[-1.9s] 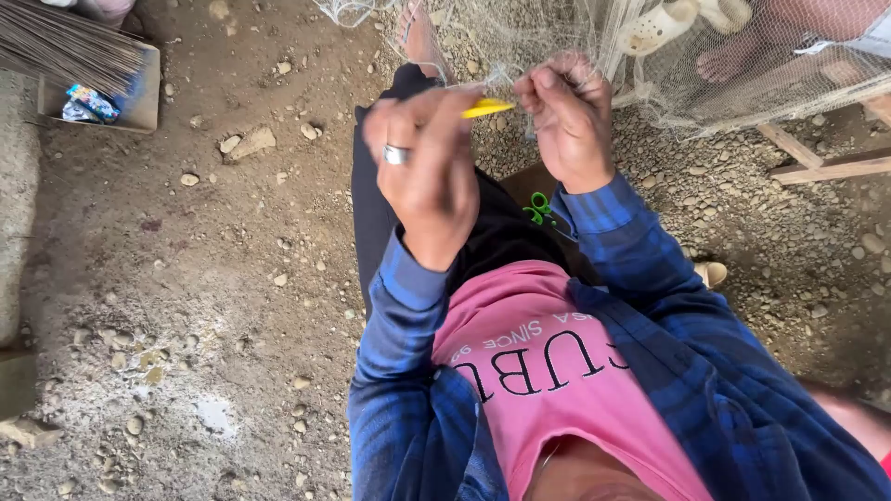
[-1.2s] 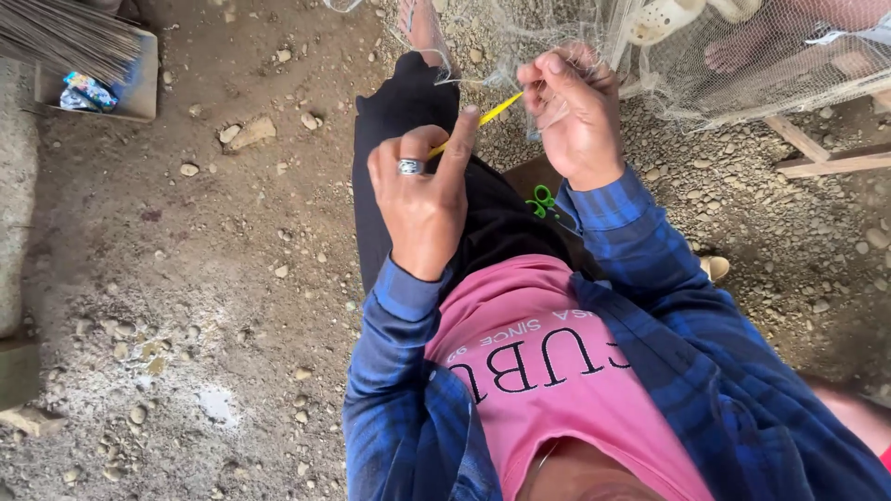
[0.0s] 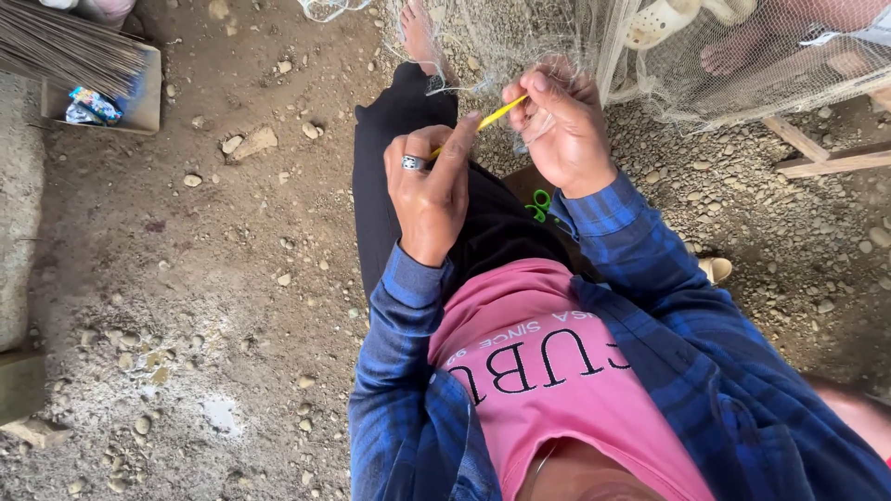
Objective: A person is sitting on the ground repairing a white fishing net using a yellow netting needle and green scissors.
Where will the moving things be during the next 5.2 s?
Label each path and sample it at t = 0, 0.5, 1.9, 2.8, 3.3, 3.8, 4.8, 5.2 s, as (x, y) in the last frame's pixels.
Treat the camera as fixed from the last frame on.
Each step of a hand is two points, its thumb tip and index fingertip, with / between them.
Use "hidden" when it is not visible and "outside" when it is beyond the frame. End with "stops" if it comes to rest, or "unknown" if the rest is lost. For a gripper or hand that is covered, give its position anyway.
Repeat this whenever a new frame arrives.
yellow netting needle: (480, 125) (518, 157) (476, 139) (144, 305) (145, 314) (161, 318) (496, 111) (506, 90)
white fishing net: (540, 39) (523, 49) (514, 48) (524, 46) (520, 42) (527, 35) (533, 29) (534, 29)
left hand: (465, 142)/(476, 115) (532, 157)/(522, 156) (481, 155)/(461, 120) (140, 317)/(108, 293) (146, 331)/(140, 287) (169, 324)/(155, 295) (491, 127)/(489, 98) (500, 108)/(495, 82)
right hand: (537, 85)/(530, 81) (493, 120)/(490, 118) (498, 104)/(497, 97) (504, 104)/(503, 95) (484, 118)/(492, 90) (497, 110)/(501, 72) (562, 70)/(562, 62) (560, 75)/(563, 62)

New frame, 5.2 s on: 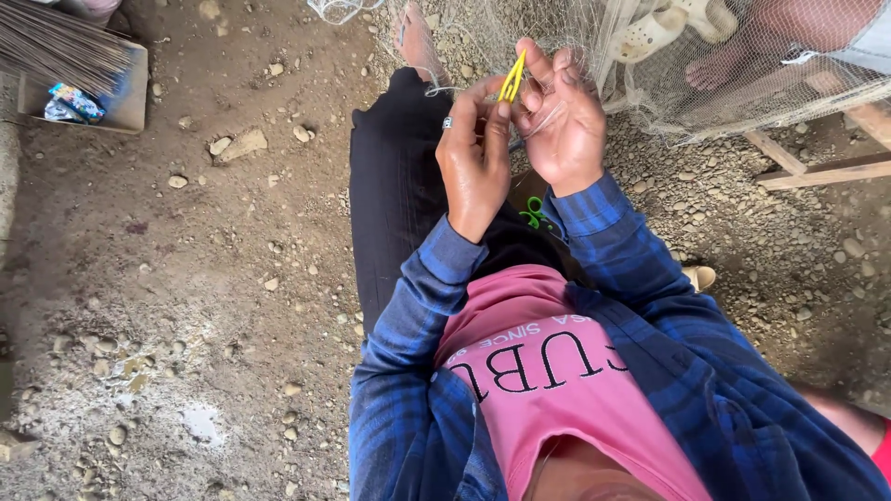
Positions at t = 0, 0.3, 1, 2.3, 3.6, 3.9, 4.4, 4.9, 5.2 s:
yellow netting needle: (508, 92) (507, 94) (527, 77) (754, 326) (479, 119) (480, 110) (517, 76) (489, 42) (432, 103)
white fishing net: (536, 33) (535, 33) (533, 31) (560, 45) (554, 39) (557, 38) (546, 32) stops
left hand: (502, 109)/(498, 83) (504, 110)/(498, 86) (562, 80)/(555, 69) (710, 312)/(775, 314) (478, 131)/(498, 98) (481, 119)/(512, 86) (516, 87)/(519, 58) (481, 64)/(480, 17) (460, 106)/(477, 86)
right hand: (561, 79)/(564, 66) (559, 82)/(561, 67) (555, 92)/(552, 64) (569, 98)/(571, 88) (543, 103)/(546, 15) (537, 100)/(561, 4) (511, 96)/(572, 5) (498, 95)/(507, 7) (522, 93)/(504, 21)

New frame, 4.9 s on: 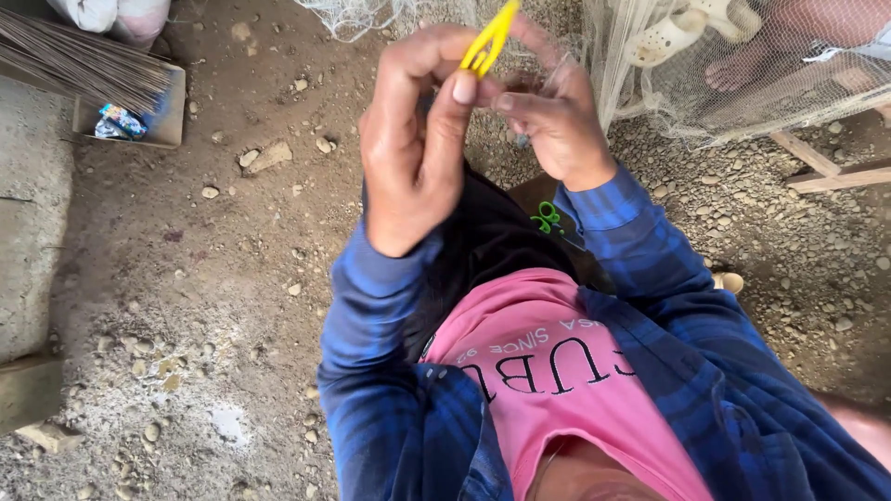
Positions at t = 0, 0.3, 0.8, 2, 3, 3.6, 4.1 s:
yellow netting needle: (477, 58) (433, 116) (490, 180) (631, 340) (438, 87) (463, 94) (500, 105)
left hand: (471, 79)/(467, 36) (460, 118)/(474, 99) (532, 208)/(545, 194) (624, 344)/(644, 336) (467, 100)/(500, 82) (487, 110)/(524, 89) (519, 143)/(523, 138)
right hand: (499, 106)/(506, 23) (521, 104)/(503, 36) (514, 123)/(497, 42) (516, 131)/(553, 35) (546, 102)/(551, 34) (539, 109)/(538, 37) (524, 107)/(532, 37)

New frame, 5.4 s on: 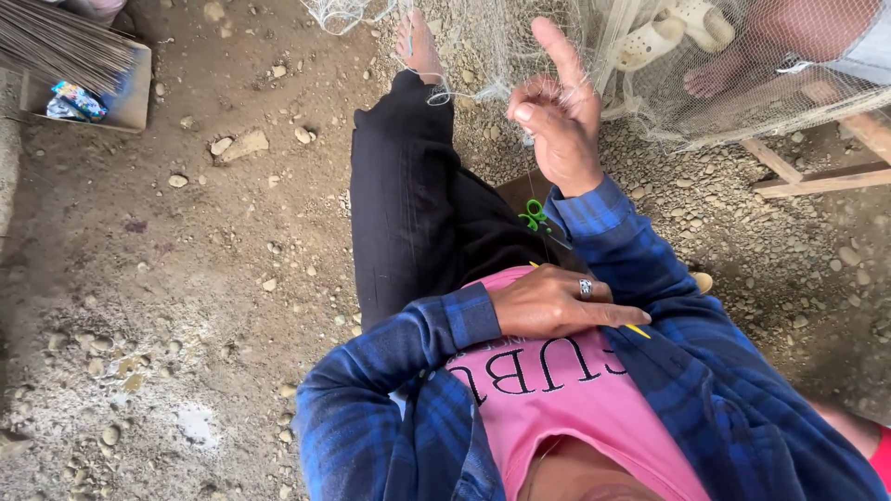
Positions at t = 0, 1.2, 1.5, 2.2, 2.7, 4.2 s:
yellow netting needle: (596, 302) (502, 113) (500, 117) (512, 94) (478, 116) (436, 99)
left hand: (598, 317)/(639, 316) (484, 142)/(492, 109) (485, 140)/(491, 113) (491, 116)/(509, 78) (471, 119)/(483, 98) (472, 116)/(503, 92)
right hand: (518, 113)/(542, 26) (549, 86)/(567, 18) (545, 92)/(560, 25) (523, 99)/(564, 28) (528, 78)/(554, 15) (530, 116)/(521, 23)

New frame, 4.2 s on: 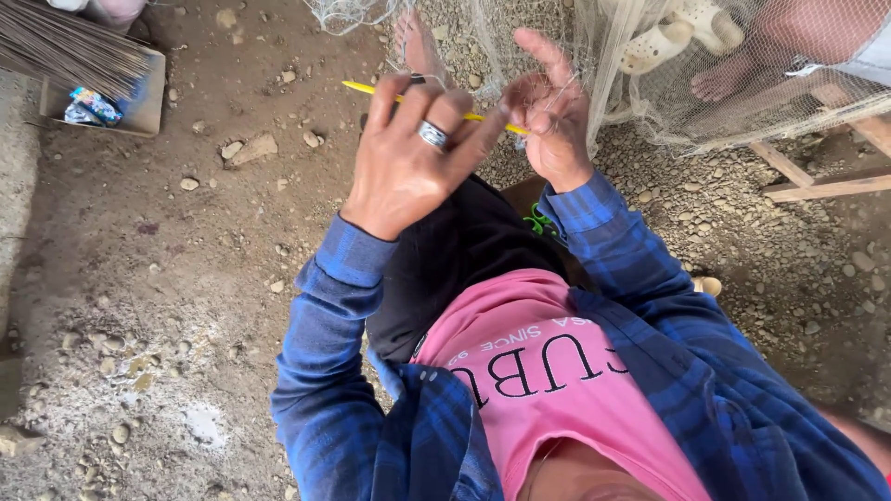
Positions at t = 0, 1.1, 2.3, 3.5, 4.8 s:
yellow netting needle: (439, 109) (495, 194) (537, 256) (463, 82) (712, 309)
white fishing net: (529, 45) (539, 42) (542, 47) (562, 49) (549, 47)
left hand: (474, 125)/(504, 102) (527, 215)/(539, 215) (539, 259)/(549, 247) (478, 99)/(511, 94) (723, 310)/(777, 329)
right hand: (531, 124)/(524, 33) (517, 125)/(528, 45) (540, 96)/(536, 82) (563, 94)/(559, 92) (568, 81)/(560, 78)

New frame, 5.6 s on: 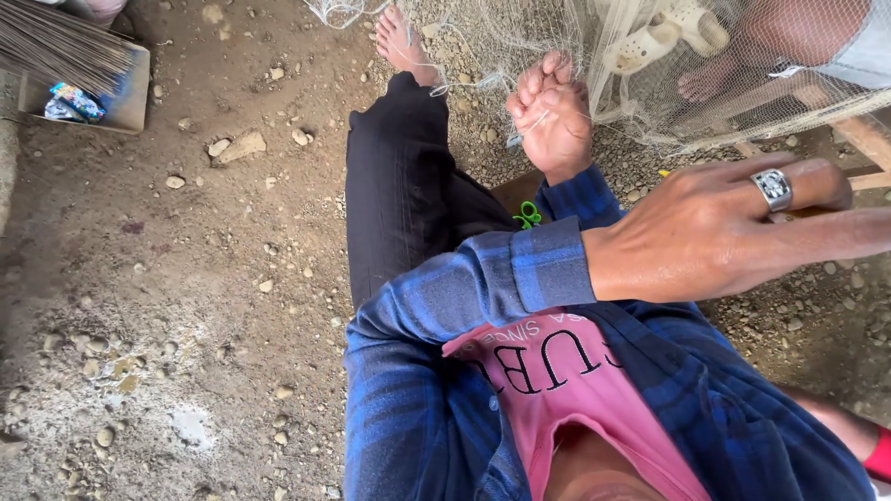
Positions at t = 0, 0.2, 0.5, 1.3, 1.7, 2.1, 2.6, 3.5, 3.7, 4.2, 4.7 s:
yellow netting needle: (780, 213) (780, 201) (779, 194) (437, 127) (453, 123) (492, 100) (643, 338) (712, 372) (720, 376) (705, 382) (713, 381)
white fishing net: (532, 35) (528, 34) (528, 35) (529, 48) (532, 45) (526, 41) (513, 43) (501, 45) stops
left hand: (827, 231)/outside (830, 210)/outside (825, 203)/outside (452, 132)/(465, 103) (465, 133)/(474, 104) (509, 104)/(508, 78) (641, 318)/(648, 313) (698, 374)/(718, 352) (706, 376)/(723, 354) (698, 380)/(717, 361) (698, 379)/(716, 355)
right hand: (549, 82)/(551, 64) (540, 93)/(548, 68) (535, 95)/(546, 69) (527, 103)/(499, 60) (511, 111)/(509, 47) (495, 121)/(513, 39) (501, 116)/(497, 39) (501, 126)/(499, 46) (501, 122)/(505, 41) (510, 110)/(501, 36) (509, 127)/(512, 42)

